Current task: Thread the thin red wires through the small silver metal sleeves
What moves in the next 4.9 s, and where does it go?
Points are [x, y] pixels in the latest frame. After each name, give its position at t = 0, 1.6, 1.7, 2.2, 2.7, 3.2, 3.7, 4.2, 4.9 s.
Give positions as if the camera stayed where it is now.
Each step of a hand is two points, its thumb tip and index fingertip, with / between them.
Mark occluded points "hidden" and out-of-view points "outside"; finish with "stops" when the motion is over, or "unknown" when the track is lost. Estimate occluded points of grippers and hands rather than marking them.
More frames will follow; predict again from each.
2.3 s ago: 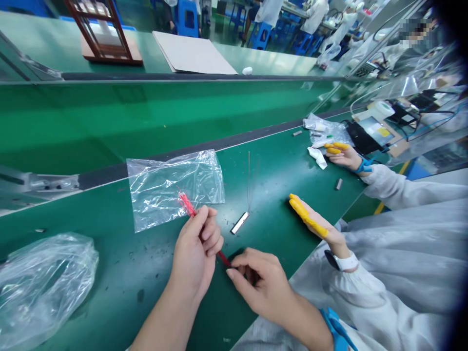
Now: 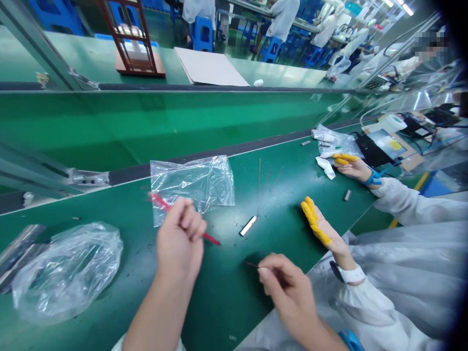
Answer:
bundle of thin red wires: [184, 218] [295, 238] [303, 251] [210, 225] [204, 225] [195, 221] [215, 231] [221, 231] [229, 234]
left hand: [182, 198]/[182, 210] [315, 216]/[290, 210] [325, 230]/[292, 217] [211, 203]/[218, 211] [205, 203]/[214, 208] [189, 198]/[200, 202] [228, 212]/[232, 215] [246, 222]/[246, 232] [251, 231]/[253, 232]

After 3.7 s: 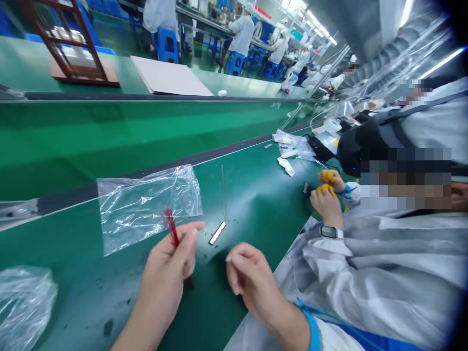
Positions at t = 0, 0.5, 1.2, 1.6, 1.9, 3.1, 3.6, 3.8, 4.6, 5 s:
bundle of thin red wires: [178, 248] [185, 246] [196, 247] [206, 254] [206, 251] [206, 249] [183, 248] stops
thin red wire: hidden hidden [225, 215] [254, 211] [253, 210] [255, 218] [267, 207] [244, 201] [235, 199] [237, 198]
left hand: [191, 224]/[199, 226] [210, 231]/[213, 242] [217, 240]/[222, 240] [226, 248]/[226, 262] [225, 248]/[221, 266] [226, 251]/[217, 268] [189, 221]/[199, 238] stops
right hand: [234, 254]/[230, 264] [214, 258]/[210, 271] [218, 260]/[219, 270] [231, 244]/[228, 254] [230, 245]/[228, 253] [230, 251]/[230, 258] [234, 230]/[233, 236] [232, 230]/[230, 237] [229, 232]/[228, 235] [227, 233]/[230, 232]

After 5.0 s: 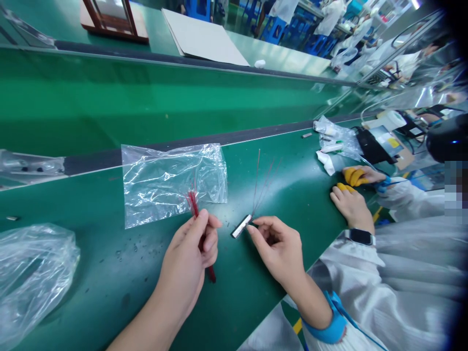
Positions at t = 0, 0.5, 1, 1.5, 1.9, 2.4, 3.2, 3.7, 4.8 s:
bundle of thin red wires: [203, 236] [202, 238] [218, 218] [238, 207] [239, 208] [196, 229] [195, 231] [141, 213] [242, 253]
left hand: [209, 206]/[219, 228] [210, 206]/[219, 228] [241, 217]/[238, 230] [255, 216]/[245, 221] [252, 217]/[242, 225] [189, 198]/[200, 221] [190, 197]/[198, 226] [137, 187]/[143, 204] [270, 255]/[263, 273]
right hand: [249, 226]/[252, 226] [249, 224]/[257, 237] [257, 254]/[258, 268] [262, 234]/[256, 232] [263, 234]/[257, 234] [225, 276]/[225, 267] [227, 271]/[222, 278] [297, 272]/[295, 283] [276, 273]/[267, 276]

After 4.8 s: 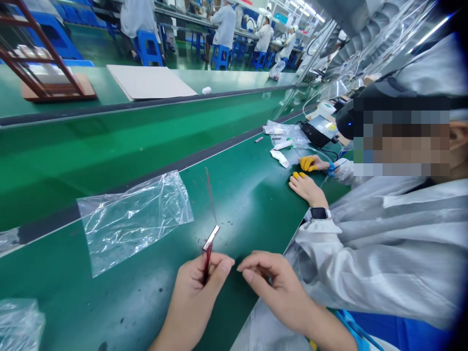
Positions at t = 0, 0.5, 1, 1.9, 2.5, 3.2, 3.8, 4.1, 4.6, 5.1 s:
bundle of thin red wires: [207, 263] [213, 269] [216, 268] [165, 250] [161, 250] [161, 250] [158, 253] [157, 255] [151, 256] [16, 281]
thin red wire: hidden hidden [269, 217] [217, 203] [218, 201] [217, 201] hidden hidden hidden hidden
left hand: [229, 257]/[231, 275] [237, 263]/[239, 283] [237, 263]/[241, 282] [168, 226]/[175, 248] [162, 225]/[167, 244] [160, 224]/[168, 243] [151, 230]/[161, 244] [150, 229]/[160, 248] [143, 230]/[154, 247] [13, 248]/[18, 264]
right hand: [240, 271]/[236, 276] [232, 282]/[234, 303] [238, 256]/[229, 266] [224, 232]/[222, 239] [221, 232]/[215, 237] [219, 235]/[215, 241] [201, 286]/[203, 282] [198, 279]/[195, 290] [195, 284]/[191, 294] [231, 266]/[229, 277]

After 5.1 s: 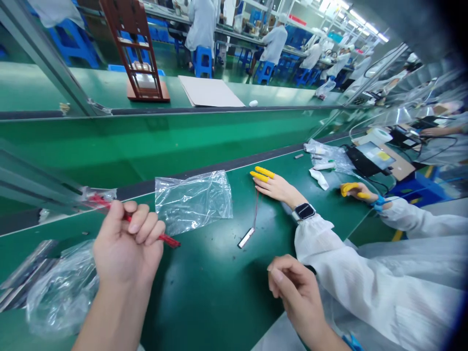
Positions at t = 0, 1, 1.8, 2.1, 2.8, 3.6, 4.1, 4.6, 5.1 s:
bundle of thin red wires: [135, 222] [216, 231] [236, 240] [234, 239] [216, 237] [216, 238] [210, 236] [207, 235] [181, 230]
thin red wire: hidden [238, 221] [276, 227] [275, 221] [257, 207] [257, 207] hidden hidden hidden
left hand: [133, 200]/[140, 211] [228, 225]/[234, 239] [255, 240]/[254, 256] [253, 241]/[247, 257] [225, 214]/[229, 231] [222, 213]/[227, 229] [210, 214]/[218, 224] [205, 211]/[213, 223] [183, 205]/[189, 214]
right hand: [270, 267]/[267, 276] [227, 251]/[227, 262] [258, 239]/[252, 245] [256, 242]/[253, 246] [259, 236]/[256, 242] [256, 239]/[252, 241] [242, 275]/[241, 272] [241, 276]/[239, 287] [262, 256]/[256, 266]

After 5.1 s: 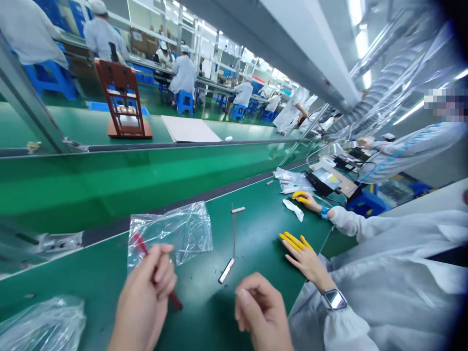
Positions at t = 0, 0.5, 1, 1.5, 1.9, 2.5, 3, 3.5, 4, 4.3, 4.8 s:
bundle of thin red wires: [157, 272] [186, 269] [206, 274] [212, 283] [191, 276] [190, 275] [190, 276] [188, 277] [183, 277] [138, 271] [190, 277]
thin red wire: hidden hidden [227, 238] [236, 246] [236, 237] [236, 235] [236, 237] hidden hidden hidden hidden
left hand: [161, 243]/[167, 253] [204, 256]/[208, 266] [223, 270]/[227, 284] [234, 282]/[225, 307] [196, 248]/[202, 263] [192, 250]/[200, 263] [193, 251]/[199, 263] [190, 250]/[197, 261] [184, 247]/[189, 259] [142, 245]/[146, 255] [201, 259]/[212, 263]
right hand: [240, 288]/[236, 302] [213, 285]/[214, 299] [221, 289]/[221, 302] [237, 283]/[235, 291] [244, 270]/[242, 278] [237, 270]/[234, 276] [235, 271]/[232, 276] [225, 310]/[225, 314] [222, 323]/[220, 341] [280, 312]/[276, 328] [222, 284]/[220, 300]

